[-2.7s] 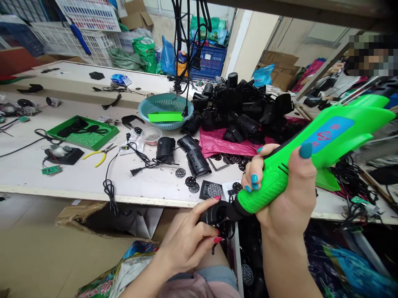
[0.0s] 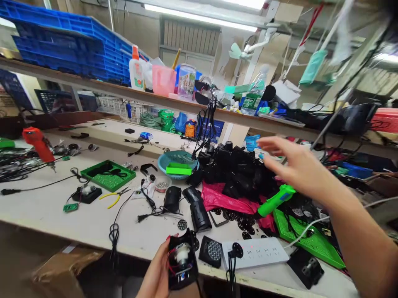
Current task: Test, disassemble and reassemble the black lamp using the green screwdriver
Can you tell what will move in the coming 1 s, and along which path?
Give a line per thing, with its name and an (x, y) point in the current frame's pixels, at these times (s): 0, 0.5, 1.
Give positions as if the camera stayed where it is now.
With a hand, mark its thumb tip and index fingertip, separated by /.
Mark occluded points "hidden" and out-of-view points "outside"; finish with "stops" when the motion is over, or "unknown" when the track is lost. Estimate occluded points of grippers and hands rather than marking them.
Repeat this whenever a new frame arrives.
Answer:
black lamp housing with wiring: (182, 260) (179, 251) (180, 243)
left hand: (175, 239)/(180, 233) (172, 238)/(173, 227) (171, 234)/(166, 223)
right hand: (263, 157)/(256, 145) (193, 259)/(188, 255) (190, 252)/(181, 249)

